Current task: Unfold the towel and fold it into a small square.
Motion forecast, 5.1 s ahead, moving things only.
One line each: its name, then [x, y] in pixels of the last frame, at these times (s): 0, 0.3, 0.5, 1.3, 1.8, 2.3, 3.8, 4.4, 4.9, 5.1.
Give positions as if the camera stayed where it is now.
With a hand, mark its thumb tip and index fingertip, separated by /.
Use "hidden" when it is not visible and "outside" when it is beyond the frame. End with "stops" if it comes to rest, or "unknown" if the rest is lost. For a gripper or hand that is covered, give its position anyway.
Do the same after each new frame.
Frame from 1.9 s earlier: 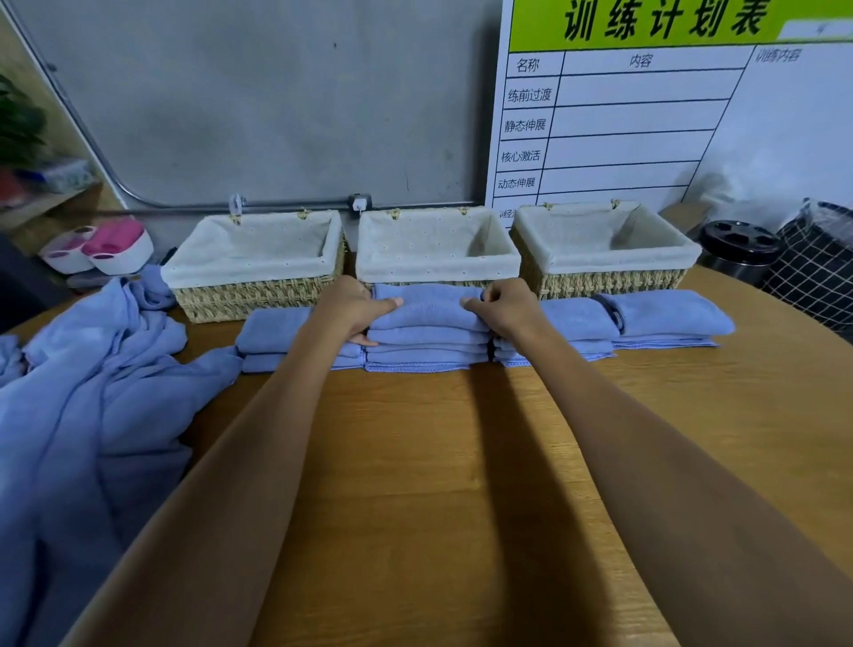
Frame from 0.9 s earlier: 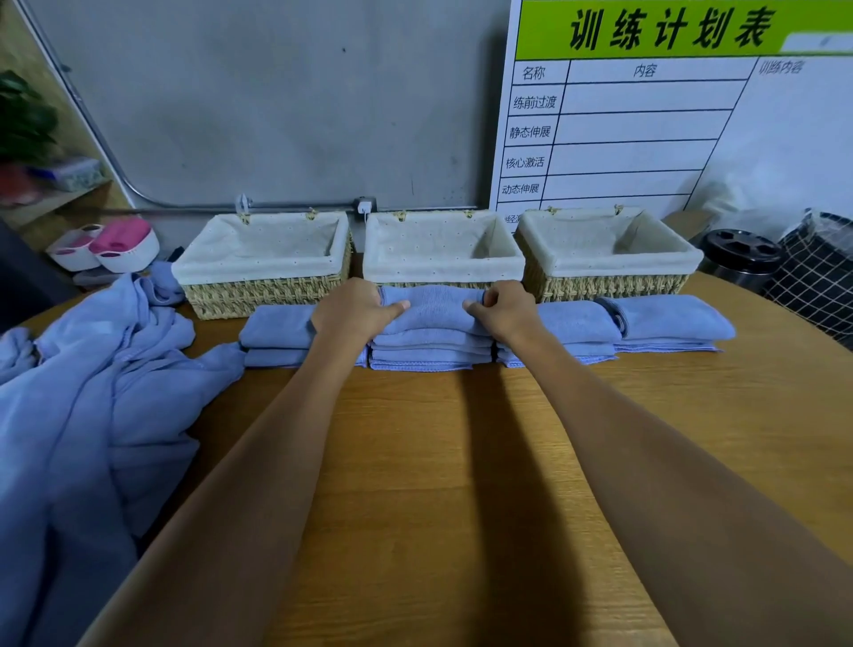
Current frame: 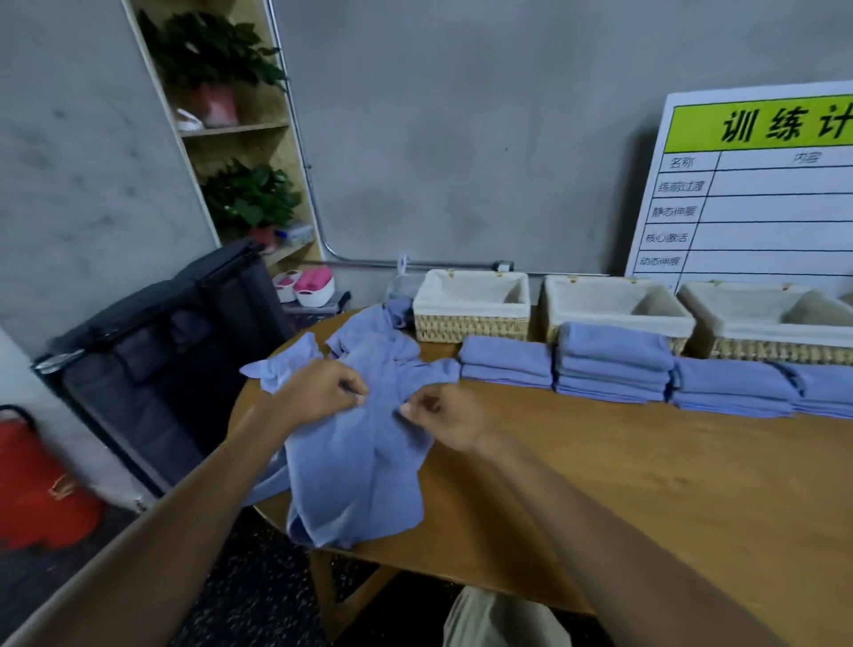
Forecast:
blue towel with printed lettering: [360, 447] [361, 454] [374, 430] [581, 300] [661, 326] [688, 322] [700, 292] [768, 293] [752, 452] [710, 508]
left hand: [354, 399]/[361, 398] [360, 400]/[368, 396] [383, 360]/[394, 349] [509, 229]/[477, 221] [539, 273]/[526, 257] [556, 300]/[539, 280] [546, 164]/[522, 182] [577, 134]/[495, 153] [603, 282]/[541, 277] [571, 384]/[528, 386]
right hand: [403, 407]/[419, 425] [392, 408]/[400, 415] [405, 364]/[406, 371] [634, 183]/[636, 193] [772, 177]/[770, 195] outside/[851, 168] outside outside outside outside

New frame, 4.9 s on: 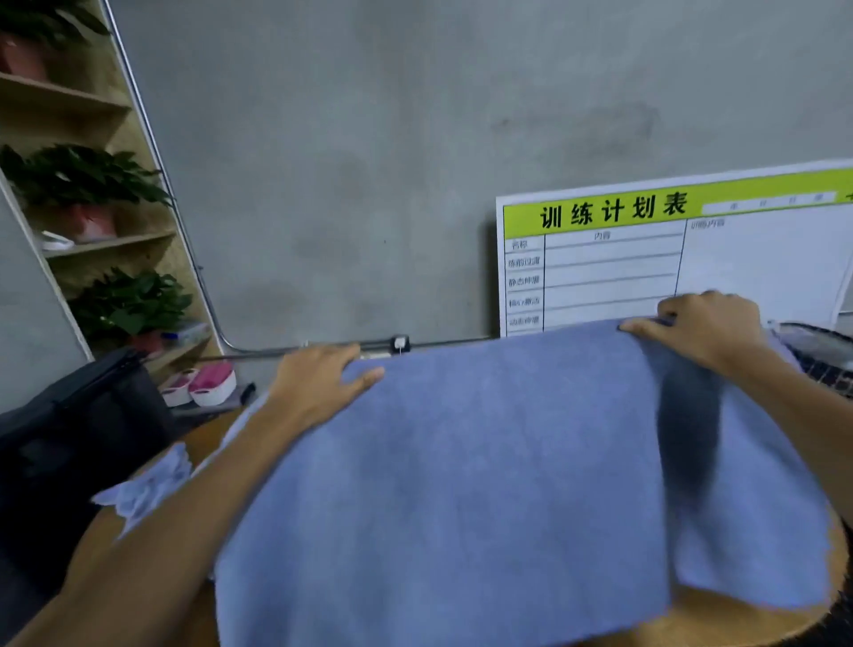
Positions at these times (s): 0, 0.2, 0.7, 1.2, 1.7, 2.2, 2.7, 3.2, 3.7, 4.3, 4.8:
blue towel with printed lettering: [507, 487] [521, 541] [511, 554] [516, 560] [516, 557] [515, 559] [502, 567] [501, 564] [499, 545] [495, 522] [504, 529]
left hand: [380, 374]/[348, 371] [407, 451]/[381, 459] [417, 503]/[403, 479] [398, 489]/[392, 468] [394, 504]/[383, 472] [392, 498]/[386, 473] [385, 467]/[385, 467] [382, 461]/[374, 459] [362, 453]/[360, 456] [369, 478]/[370, 480] [355, 550]/[362, 534]
right hand: [620, 321]/[673, 335] [601, 415]/[639, 429] [592, 451]/[607, 458] [625, 486]/[608, 457] [623, 492]/[608, 459] [619, 492]/[605, 462] [589, 451]/[593, 449] [590, 443]/[592, 444] [599, 438]/[608, 440] [599, 465]/[604, 471] [642, 521]/[643, 522]

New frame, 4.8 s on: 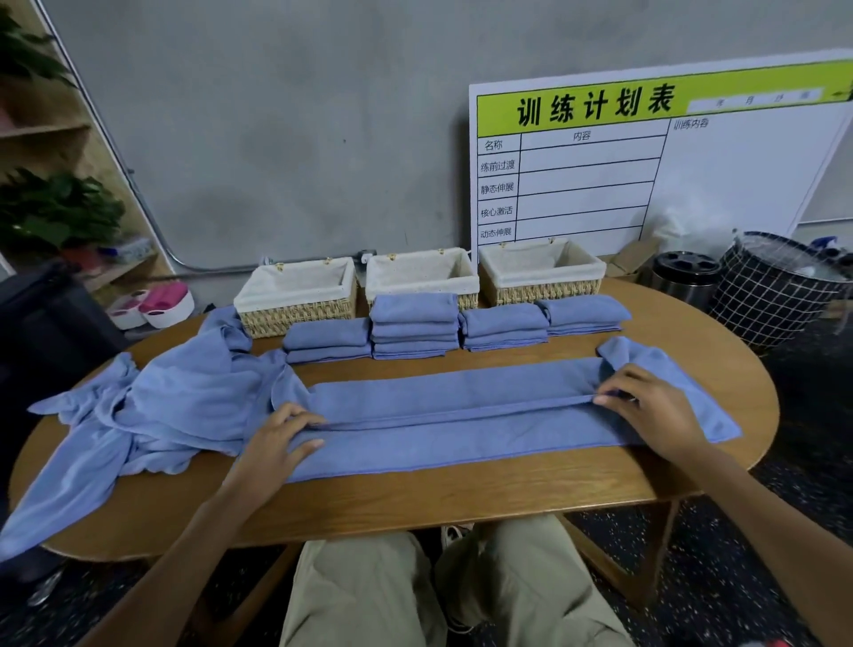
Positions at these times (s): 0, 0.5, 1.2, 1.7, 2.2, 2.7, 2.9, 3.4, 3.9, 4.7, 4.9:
blue towel with printed lettering: [467, 416] [469, 422] [467, 426] [457, 428] [474, 425] [469, 426] [468, 426] [486, 425] [496, 425] [470, 428] [451, 439]
left hand: [318, 441]/[325, 426] [309, 463]/[314, 455] [313, 481]/[309, 476] [263, 464]/[268, 452] [280, 474]/[276, 463] [269, 490]/[267, 493] [256, 477]/[254, 486] [339, 442]/[333, 407] [374, 445]/[359, 399] [479, 410]/[461, 406] [561, 375]/[561, 378]
right hand: [599, 401]/[599, 403] [605, 424]/[605, 423] [621, 445]/[620, 436] [536, 404]/[553, 416] [331, 471]/[335, 459] [327, 477]/[337, 477] [326, 467]/[336, 471] [371, 424]/[374, 404] [406, 428]/[406, 394] [586, 403]/[578, 387] [624, 378]/[622, 371]

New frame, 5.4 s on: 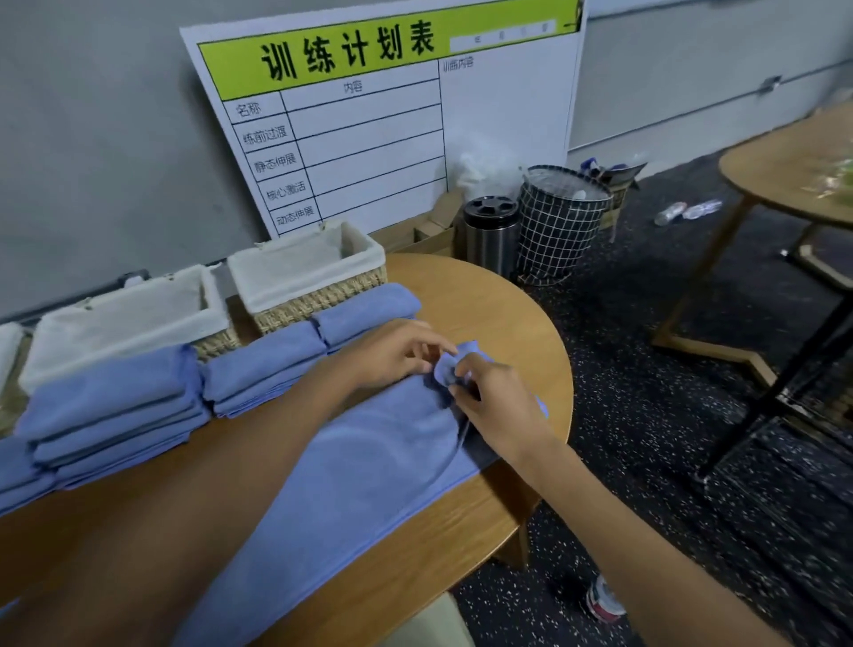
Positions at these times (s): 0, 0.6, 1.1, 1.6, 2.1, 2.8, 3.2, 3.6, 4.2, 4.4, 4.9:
blue towel with printed lettering: [287, 534] [317, 530] [234, 536] [217, 543] [233, 509] [283, 505] [266, 498] [263, 526] outside outside outside
left hand: [432, 363]/[453, 354] [515, 348]/[529, 346] [487, 449]/[473, 443] [472, 459]/[463, 463] [477, 358]/[466, 351] [479, 318]/[481, 325] [487, 320]/[486, 329] [380, 294]/[389, 315] outside outside outside
right hand: [457, 382]/[460, 378] [533, 381]/[535, 346] [550, 402]/[548, 365] [551, 401]/[546, 366] [530, 392]/[538, 392] [528, 358]/[545, 374] [542, 362]/[554, 357] [456, 339]/[472, 324] outside outside outside

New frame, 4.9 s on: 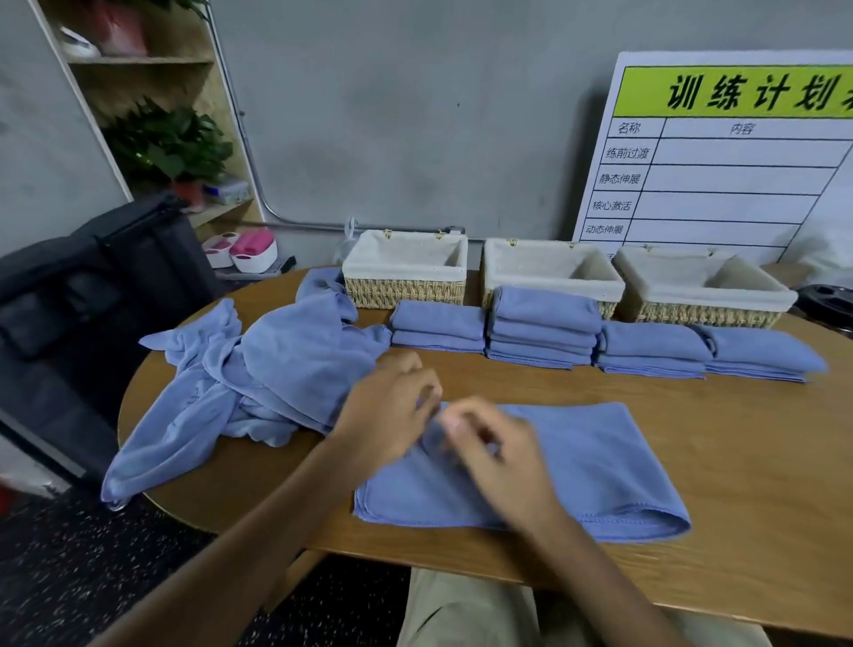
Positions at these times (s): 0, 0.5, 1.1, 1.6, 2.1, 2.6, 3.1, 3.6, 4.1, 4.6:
blue towel with printed lettering: [540, 470] [509, 467] [580, 461] [583, 469] [592, 465] [588, 455] [536, 428] [499, 451] [521, 451] [546, 456]
left hand: [438, 390]/[432, 396] [486, 460]/[470, 405] [533, 444]/[518, 389] [659, 420]/[649, 396] [706, 427]/[714, 425] [698, 387]/[709, 391] [502, 286]/[518, 336] [496, 380]/[506, 374] [532, 470]/[523, 398] [599, 502]/[613, 490]
right hand: [449, 414]/[444, 426] [568, 444]/[562, 396] [676, 436]/[665, 402] [716, 459]/[731, 470] [711, 469]/[745, 452] [725, 457]/[766, 427] [500, 429]/[507, 395] [535, 391]/[523, 395] [546, 451]/[541, 418] [610, 463]/[604, 459]

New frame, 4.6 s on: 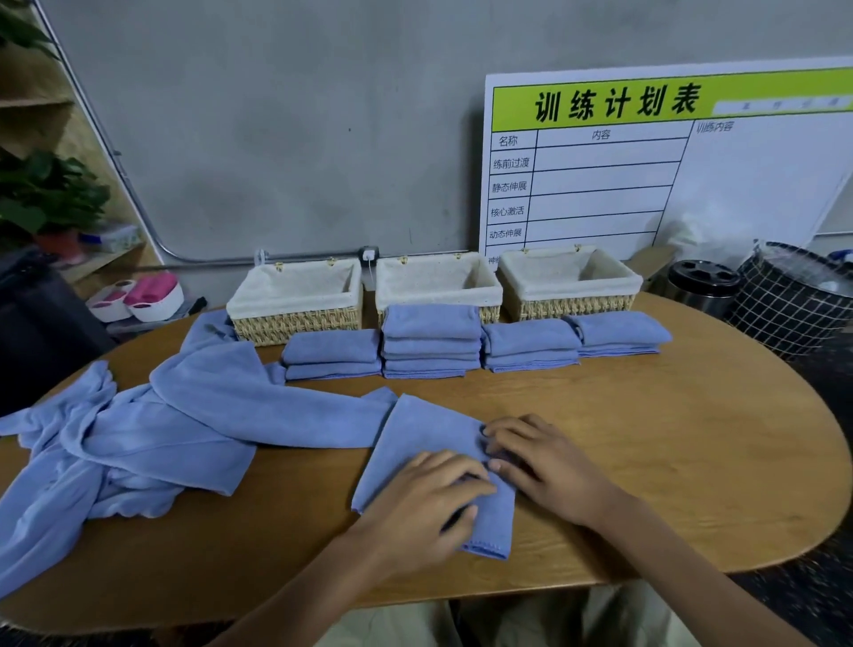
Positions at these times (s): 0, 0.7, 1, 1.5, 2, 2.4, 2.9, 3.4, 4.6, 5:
blue towel with printed lettering: [433, 467] [435, 459] [431, 462] [405, 456] [388, 463] [397, 470] [421, 450] [424, 402] [539, 319] [534, 325]
left hand: [479, 503]/[495, 487] [485, 515]/[478, 506] [451, 490]/[447, 493] [388, 453]/[370, 462] [369, 471]/[356, 447] [379, 474]/[344, 476] [413, 440]/[402, 415] [426, 364]/[379, 340] [517, 312]/[514, 296] [510, 322]/[508, 314]
right hand: [489, 462]/[490, 458] [509, 474]/[491, 455] [503, 464]/[478, 430] [411, 403]/[400, 389] [379, 410]/[390, 401] [392, 413]/[433, 425] [412, 386]/[432, 384] [433, 388]/[437, 396] [550, 313]/[570, 322] [545, 312]/[564, 322]

